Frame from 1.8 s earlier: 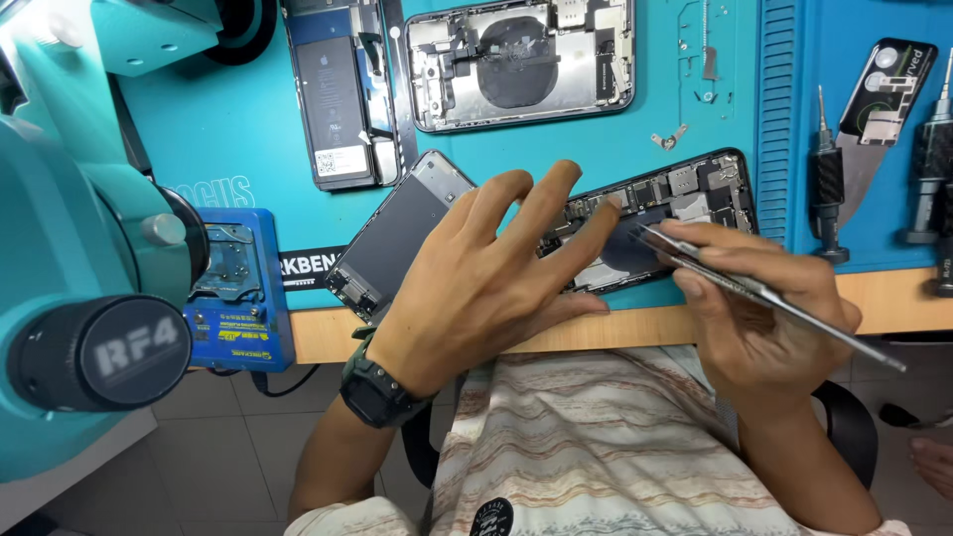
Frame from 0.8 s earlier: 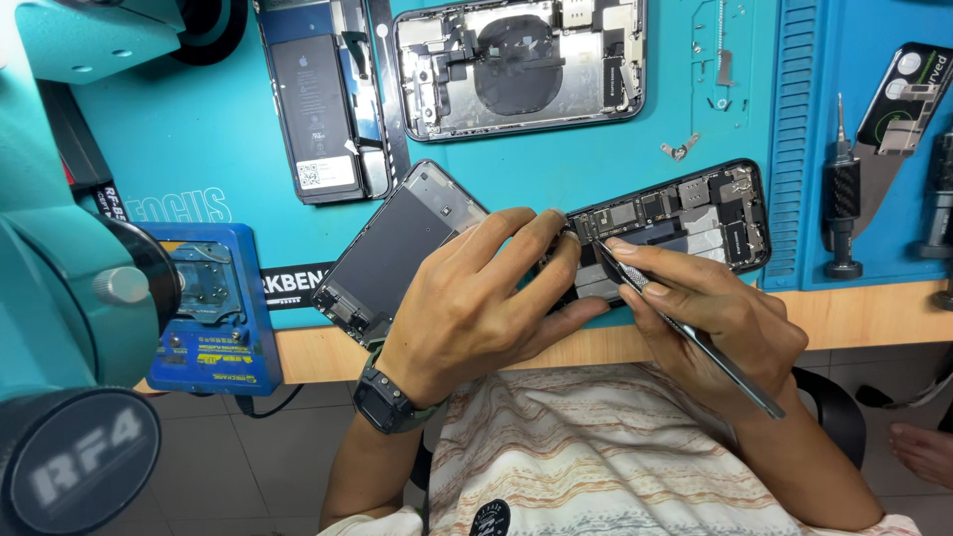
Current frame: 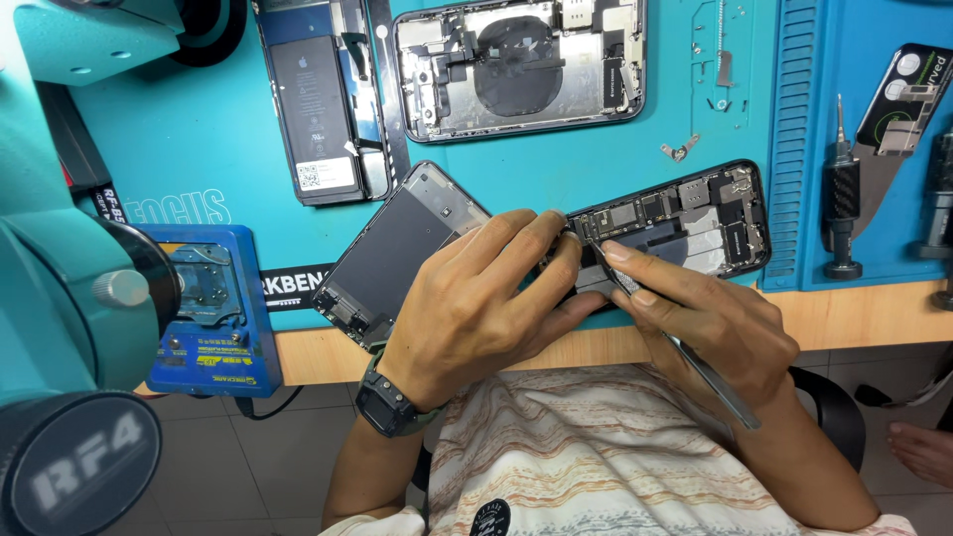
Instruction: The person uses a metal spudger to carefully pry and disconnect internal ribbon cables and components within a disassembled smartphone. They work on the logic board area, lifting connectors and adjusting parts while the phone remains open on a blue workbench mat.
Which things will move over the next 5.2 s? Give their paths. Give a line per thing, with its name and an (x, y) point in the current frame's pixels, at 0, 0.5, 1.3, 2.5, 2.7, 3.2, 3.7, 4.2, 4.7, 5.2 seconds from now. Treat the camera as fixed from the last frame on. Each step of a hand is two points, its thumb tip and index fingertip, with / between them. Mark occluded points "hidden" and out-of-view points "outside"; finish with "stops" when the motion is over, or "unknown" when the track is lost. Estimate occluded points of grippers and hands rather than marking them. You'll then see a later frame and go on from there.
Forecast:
metal tweezers used as a spudger: (675, 339) (671, 340) (670, 347) (668, 333) (694, 336) (736, 340) (824, 317) (711, 341) (662, 315) (648, 325)
left hand: (605, 286)/(565, 257) (602, 285)/(569, 249) (598, 284)/(570, 250) (587, 234)/(587, 227) (575, 225)/(585, 229) (583, 239)/(603, 216) (565, 233)/(595, 224) (573, 230)/(587, 234) stops
right hand: (617, 294)/(634, 295) (616, 298)/(629, 296) (613, 294)/(627, 300) (610, 291)/(634, 292) (633, 297)/(672, 303) (698, 308)/(696, 282) (853, 351)/(855, 317) (726, 357)/(778, 302) (654, 317)/(658, 276) (635, 309)/(636, 278)

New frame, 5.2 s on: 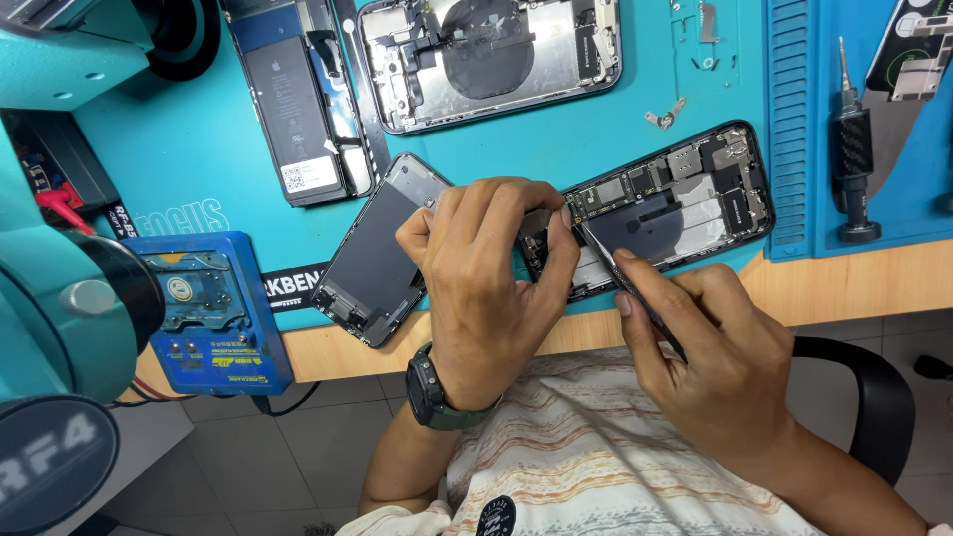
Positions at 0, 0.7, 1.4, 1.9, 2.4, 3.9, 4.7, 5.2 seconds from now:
open smartphone chassis with logic board: (651, 211) (652, 211) (655, 211) (658, 210) (666, 211) (692, 201) (685, 219) (671, 216)
metal tweezers used as a spudger: (645, 302) (638, 299) (635, 300) (632, 294) (691, 315) (782, 249) (737, 237) (724, 226)
left hand: (551, 211)/(557, 214) (557, 210)/(564, 202) (592, 192)/(569, 170) (592, 190)/(579, 164) (610, 193)/(585, 167) (651, 169)/(671, 171) (644, 145)/(661, 170) (635, 166)/(674, 159)
right hand: (631, 286)/(628, 254) (628, 284)/(624, 254) (627, 288)/(627, 254) (628, 290)/(630, 258) (679, 307)/(680, 272) (771, 252)/(786, 217) (743, 246)/(754, 215) (731, 235)/(742, 217)

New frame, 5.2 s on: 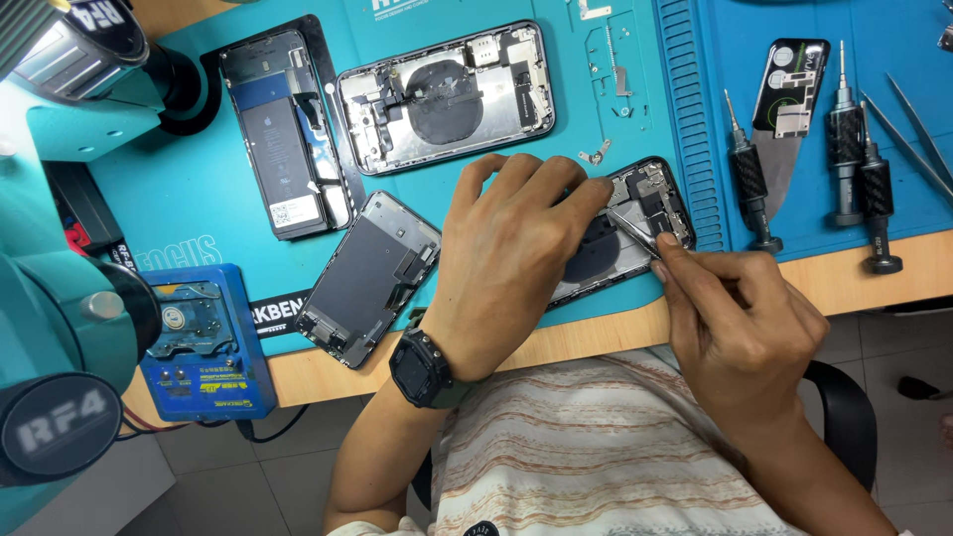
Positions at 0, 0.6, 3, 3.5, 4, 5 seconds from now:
open smartphone chassis with logic board: (599, 238) (602, 239) (630, 229) (627, 234) (572, 236) (572, 236)
left hand: (566, 198)/(596, 191) (573, 198)/(592, 207) (648, 207)/(640, 215) (654, 220)/(640, 229) (822, 106)/(847, 130) (537, 279)/(519, 269)

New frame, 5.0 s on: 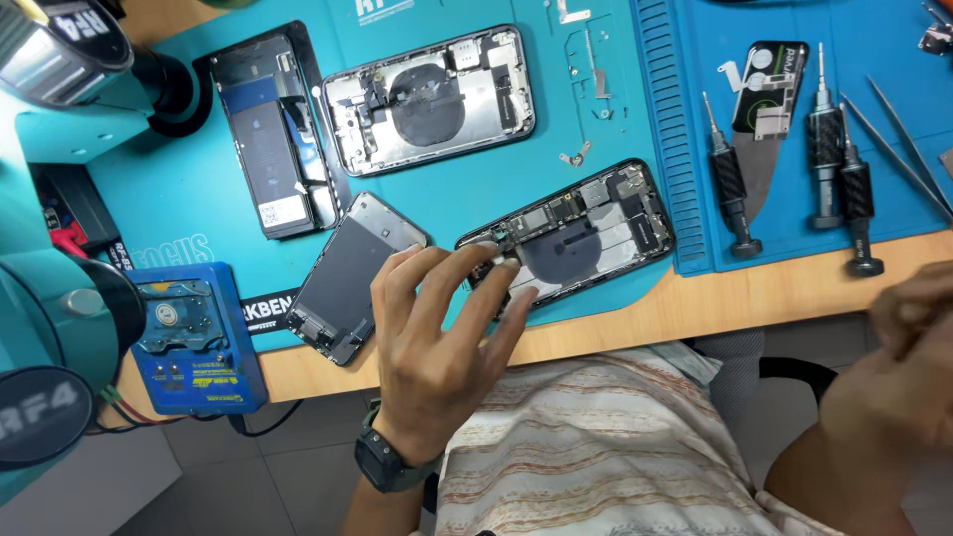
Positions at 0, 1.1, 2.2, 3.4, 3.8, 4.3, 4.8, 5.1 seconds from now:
metal tweezers used as a spudger: hidden (693, 238) (691, 243) (674, 225) stops
left hand: (531, 282)/(512, 271) (622, 286)/(593, 218) (603, 291)/(584, 217) (593, 288)/(574, 233) (592, 287)/(573, 234) (596, 288)/(573, 233) (602, 286)/(585, 205) (603, 286)/(588, 207)
right hand: (937, 301)/(877, 291) (676, 232)/(658, 221) (689, 239)/(684, 219) (665, 217)/(659, 209) (670, 216)/(663, 210) stops

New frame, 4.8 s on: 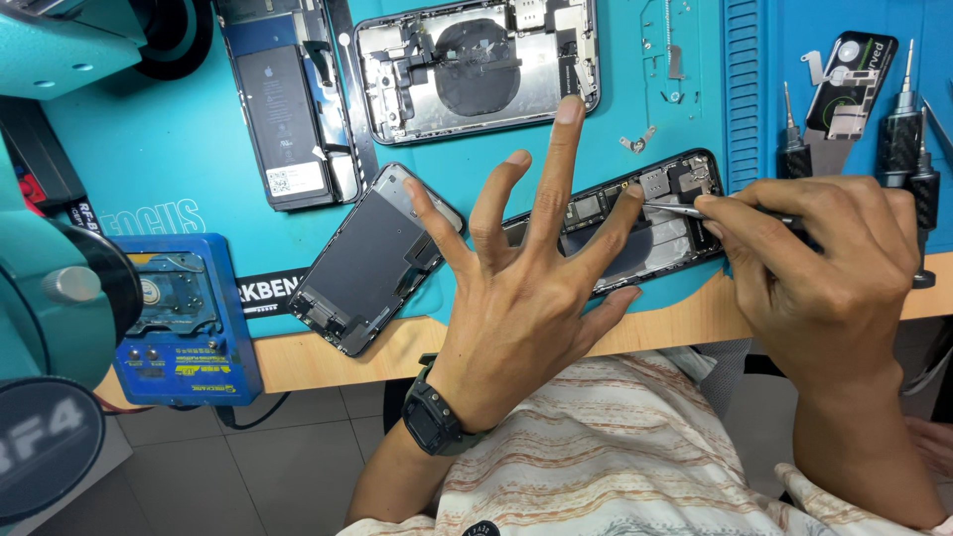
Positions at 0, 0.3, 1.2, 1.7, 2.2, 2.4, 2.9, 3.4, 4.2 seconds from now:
metal tweezers used as a spudger: (715, 214) (715, 212) (716, 208) (717, 207) (719, 206) (719, 204) (713, 218) (798, 218) (733, 222)
black precision screwdriver: (797, 161) (797, 161) (797, 161) (797, 161) (797, 161) (797, 161) (797, 161) (826, 170) hidden
left hand: (639, 278)/(641, 191) (640, 278)/(645, 193) (633, 276)/(635, 196) (635, 278)/(628, 205) (634, 279)/(618, 208) (635, 278)/(618, 209) (635, 276)/(615, 212) (647, 279)/(641, 200) (604, 285)/(604, 185)
right hand: (713, 202)/(704, 200) (714, 201)/(707, 201) (712, 198)/(708, 196) (709, 201)/(710, 191) (708, 194)/(710, 190) (711, 194)/(710, 187) (704, 203)/(706, 196) (791, 211)/(808, 197) (670, 304)/(721, 203)

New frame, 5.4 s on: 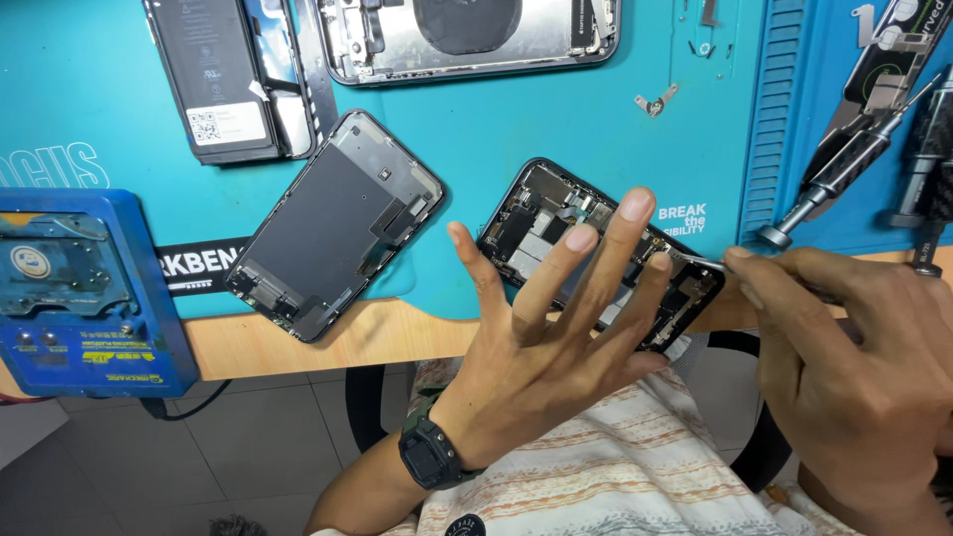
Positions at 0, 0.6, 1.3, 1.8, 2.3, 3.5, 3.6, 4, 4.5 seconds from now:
open smartphone chassis with logic board: (603, 256) (599, 253) (549, 232) stops
metal tweezers used as a spudger: (727, 268) (735, 254) (720, 238) (699, 247) (691, 242) (690, 236) (705, 229) (718, 238) (742, 240)
left hand: (689, 367)/(667, 252) (689, 357)/(668, 264) (583, 325)/(610, 282) (588, 331)/(611, 286) (587, 333)/(607, 291) (587, 334)/(600, 293) (585, 330)/(600, 290) (582, 337)/(604, 293) (591, 338)/(604, 292)
right hand: (756, 285)/(742, 248) (760, 257)/(739, 240) (717, 267)/(686, 237) (707, 256)/(667, 244) (698, 259)/(663, 245) (713, 251)/(671, 237) (741, 313)/(673, 240) (736, 294)/(677, 242) (743, 342)/(682, 246)

